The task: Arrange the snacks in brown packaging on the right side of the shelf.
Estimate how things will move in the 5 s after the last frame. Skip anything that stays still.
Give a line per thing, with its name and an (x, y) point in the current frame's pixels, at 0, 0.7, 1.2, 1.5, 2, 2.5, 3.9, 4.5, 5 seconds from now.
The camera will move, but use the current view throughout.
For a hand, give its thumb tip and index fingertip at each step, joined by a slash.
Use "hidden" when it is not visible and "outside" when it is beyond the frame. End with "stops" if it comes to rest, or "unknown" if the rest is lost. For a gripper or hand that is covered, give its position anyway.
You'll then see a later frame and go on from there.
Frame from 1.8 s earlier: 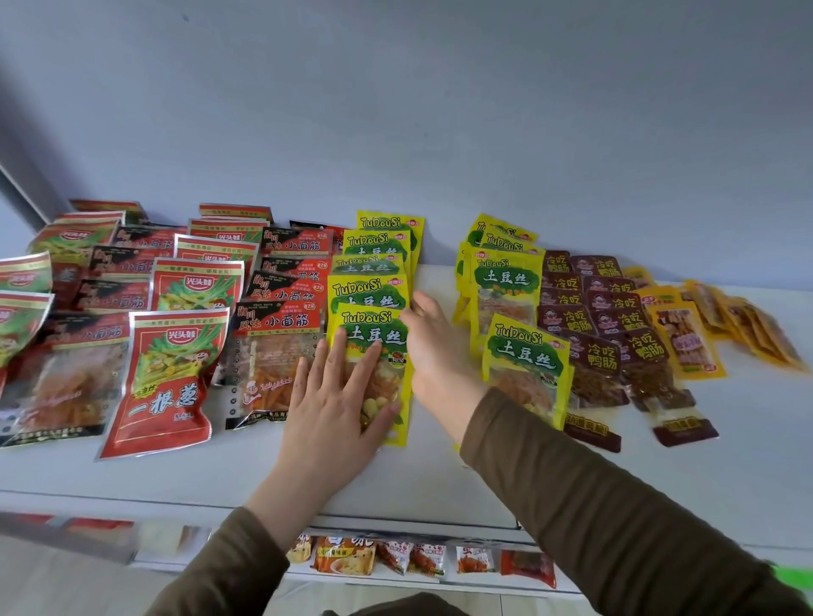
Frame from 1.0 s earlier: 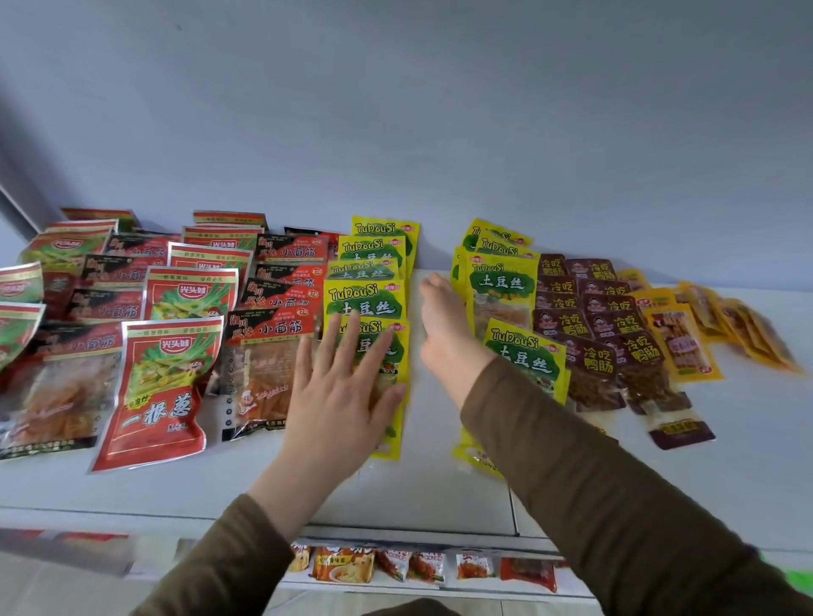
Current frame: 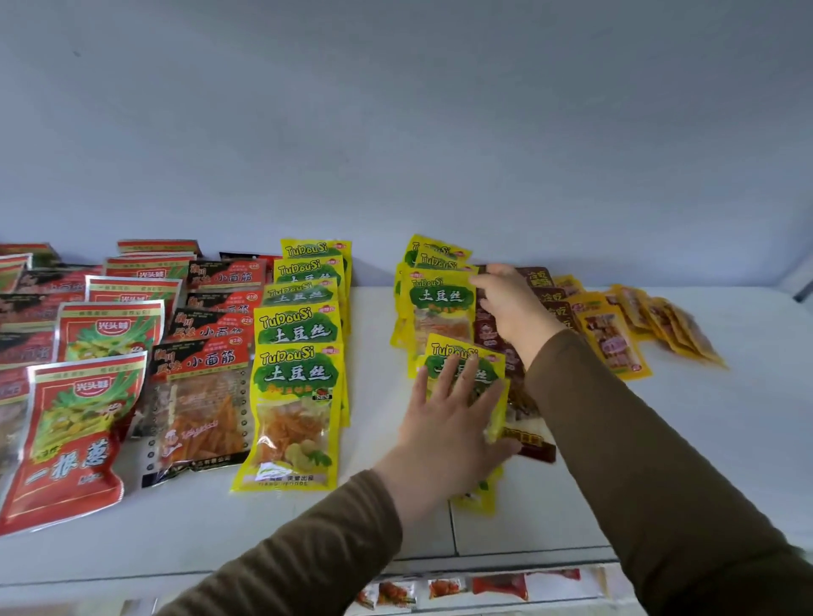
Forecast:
stack of yellow-green potato snack packets: (451, 349) (429, 337) (404, 340) (398, 350) (396, 352) (393, 353) stops
left hand: (513, 433)/(501, 372) (465, 412)/(446, 345) (444, 412)/(426, 343) (401, 338)/(379, 286) (371, 302)/(341, 247) (365, 291)/(336, 257) (440, 404)/(427, 349) stops
right hand: (466, 281)/(476, 271) (422, 281)/(454, 272) (393, 271)/(431, 262) (404, 278)/(415, 266) (412, 288)/(408, 276) (419, 259)/(413, 272) (421, 245)/(429, 241) (408, 263)/(425, 267) (407, 276)/(420, 270)

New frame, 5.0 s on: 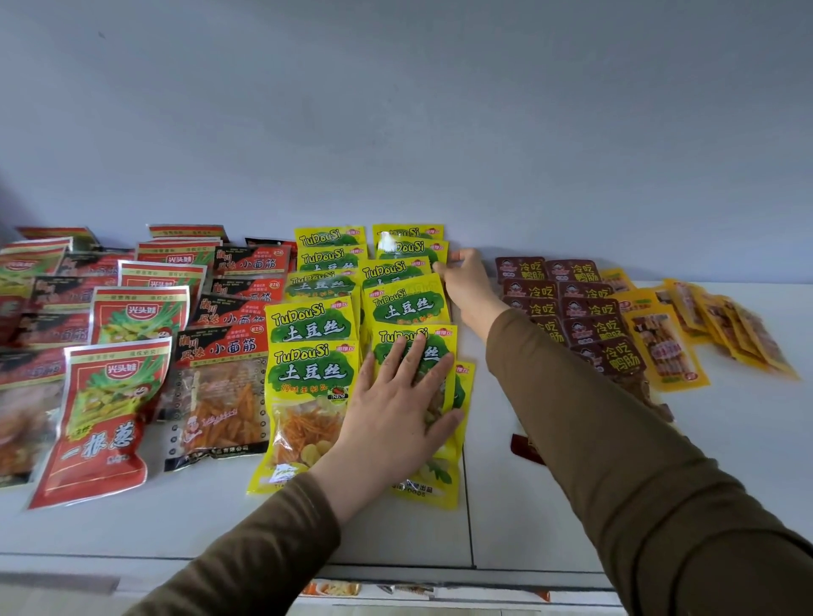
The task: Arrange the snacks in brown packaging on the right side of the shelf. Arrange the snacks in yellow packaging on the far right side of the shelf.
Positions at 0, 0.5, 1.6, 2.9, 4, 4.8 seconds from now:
stack of yellow-green potato snack packets: (410, 345) (408, 354) (413, 361) (404, 362) (397, 357) (404, 359)
left hand: (462, 406)/(451, 347) (343, 264)/(326, 247) (452, 509)/(444, 403) (407, 469)/(399, 391) (403, 476)/(395, 399) (276, 329)/(236, 291)
right hand: (434, 265)/(448, 260) (450, 290)/(451, 286) (464, 367)/(462, 334) (436, 350)/(447, 320) (422, 326)/(428, 315) (422, 343)/(448, 316)

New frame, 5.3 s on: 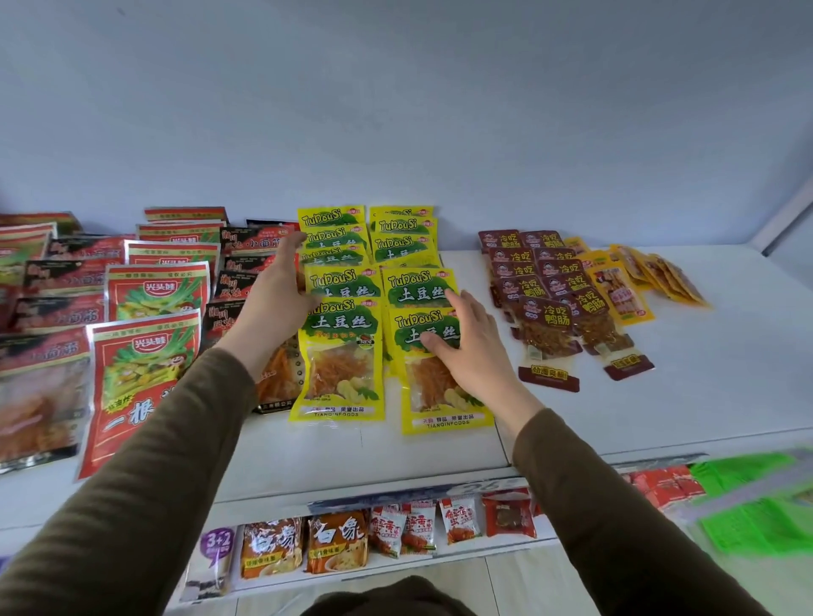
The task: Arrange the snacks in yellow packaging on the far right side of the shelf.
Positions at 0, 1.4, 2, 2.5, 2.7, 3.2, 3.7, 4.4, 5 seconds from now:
stack of brown duck snack packets: (530, 305) (530, 305) (518, 296) (510, 295) (505, 295) (478, 296) stops
left hand: (317, 301)/(305, 236) (533, 348)/(512, 303) (597, 329)/(551, 298) (577, 329)/(556, 301) (572, 328)/(555, 306) (531, 334)/(523, 302) (520, 332)/(507, 294) (548, 340)/(530, 309) (537, 345)/(530, 316)
right hand: (421, 331)/(448, 286) (550, 269)/(545, 258) (540, 254)/(528, 245) (534, 250)/(531, 238) (526, 255)/(527, 237) (504, 256)/(498, 243) (507, 255)/(497, 244) (500, 248)/(493, 238) (489, 238)/(479, 234)

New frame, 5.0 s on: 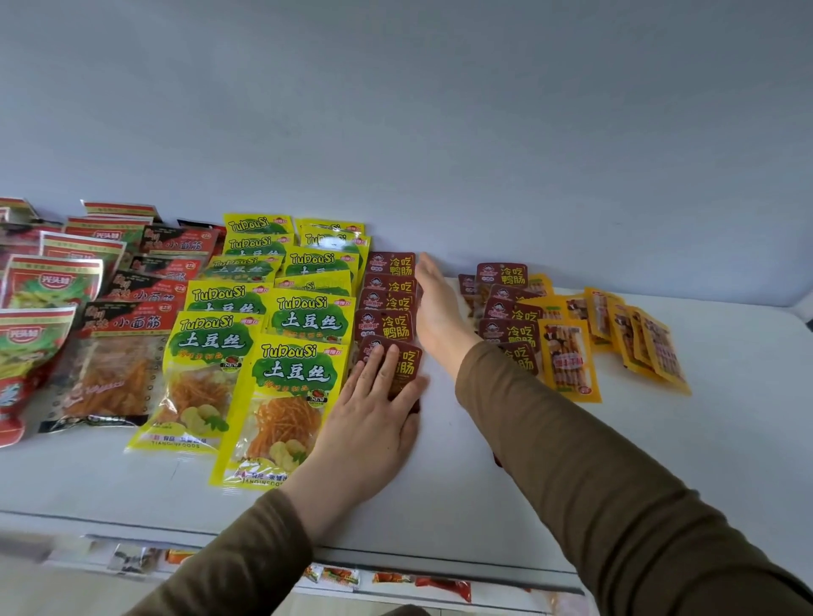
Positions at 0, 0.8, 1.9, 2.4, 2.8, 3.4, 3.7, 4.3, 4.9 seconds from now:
stack of brown duck snack packets: (386, 335) (382, 341) (380, 351) stops
stack of brown duck snack packets: (512, 330) (512, 330) (512, 330) (499, 350) (476, 345) (461, 346) (462, 347) (461, 350) (458, 353)
bunch of small yellow snack packets: (564, 343) (564, 343) (564, 343) (564, 343) (546, 357) (551, 331) stops
left hand: (416, 402)/(426, 365) (409, 408)/(406, 362) (499, 397)/(496, 347) (541, 392)/(532, 345) (510, 387)/(501, 340) (502, 397)/(496, 349) (510, 402)/(501, 345) (515, 405)/(505, 351) (515, 410)/(506, 356)
right hand: (416, 265)/(419, 258) (391, 326)/(388, 308) (520, 279)/(506, 275) (537, 311)/(522, 295) (547, 312)/(528, 295) (488, 288)/(487, 264) (493, 293)/(489, 272) (483, 275)/(478, 265) (459, 298)/(456, 268)

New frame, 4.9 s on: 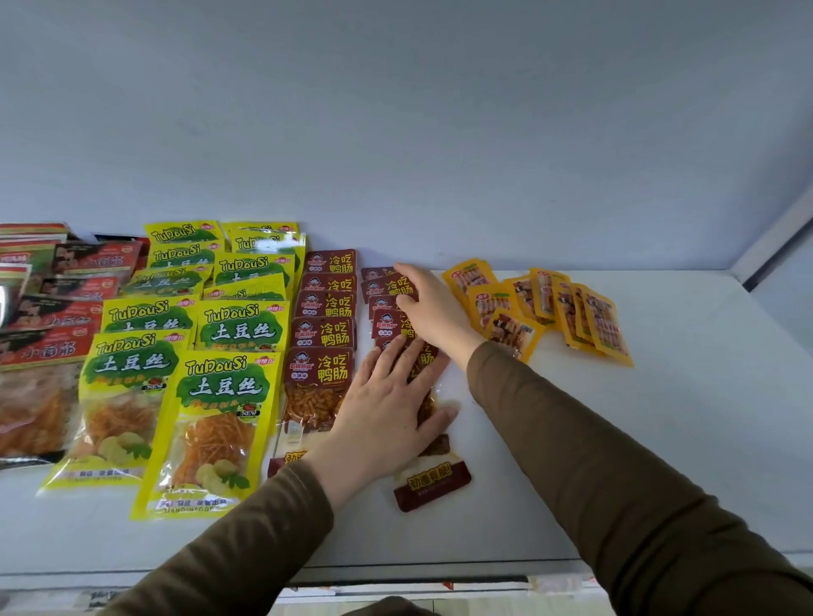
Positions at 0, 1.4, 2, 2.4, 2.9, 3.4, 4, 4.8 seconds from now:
stack of brown duck snack packets: (403, 348) (389, 369) (390, 365) stops
bunch of small yellow snack packets: (495, 312) (495, 312) (495, 312) (495, 312) (496, 328) (480, 344) (467, 335) (451, 326)
left hand: (457, 401)/(448, 346) (394, 447)/(383, 373) (396, 429)/(385, 361) (403, 424)/(389, 357) (555, 343)/(528, 286) (563, 366)/(518, 324) (549, 373)/(507, 331) (527, 353)/(486, 309)
right hand: (402, 291)/(398, 260) (404, 332)/(413, 296) (418, 344)/(429, 315) (432, 332)/(435, 300) (533, 273)/(515, 254) (465, 274)/(484, 263) (457, 264)/(458, 267) (455, 285)/(447, 286)

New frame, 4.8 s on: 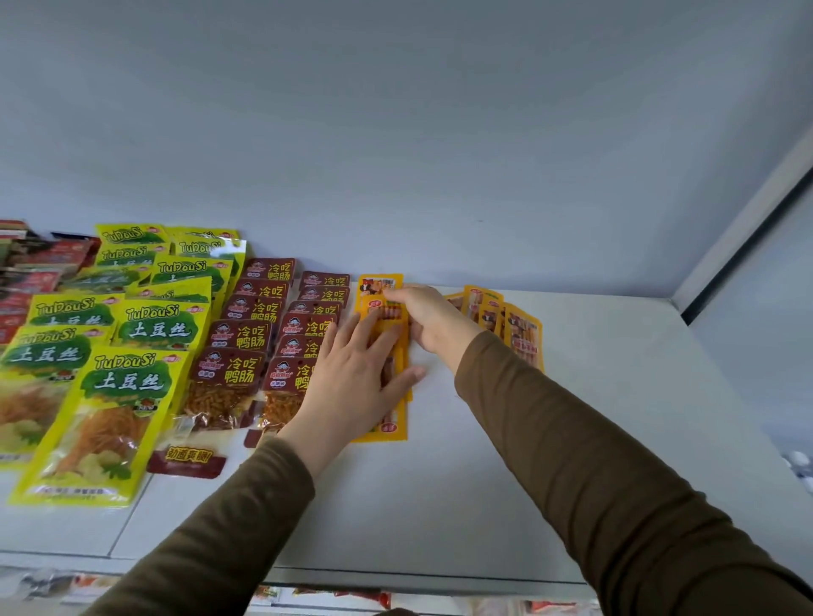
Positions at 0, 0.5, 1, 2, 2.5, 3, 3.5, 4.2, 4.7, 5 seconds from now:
bunch of small yellow snack packets: (385, 338) (381, 331) (381, 336) (376, 340) (376, 340) (376, 342) (375, 342) (372, 341) (374, 355) (373, 355)
left hand: (423, 366)/(401, 322) (419, 367)/(397, 321) (412, 387)/(391, 336) (414, 397)/(393, 348) (414, 397)/(393, 349) (412, 391)/(389, 343) (402, 387)/(389, 333) (403, 385)/(387, 335) (417, 428)/(397, 374) (400, 430)/(377, 360)
right hand: (383, 297)/(379, 298) (376, 281)/(388, 273) (389, 293)/(408, 275) (360, 309)/(384, 293) (359, 307)/(375, 290) (378, 302)/(389, 288) (383, 295)/(378, 282) (390, 280)/(384, 274) (362, 318)/(370, 295) (373, 309)/(375, 293)

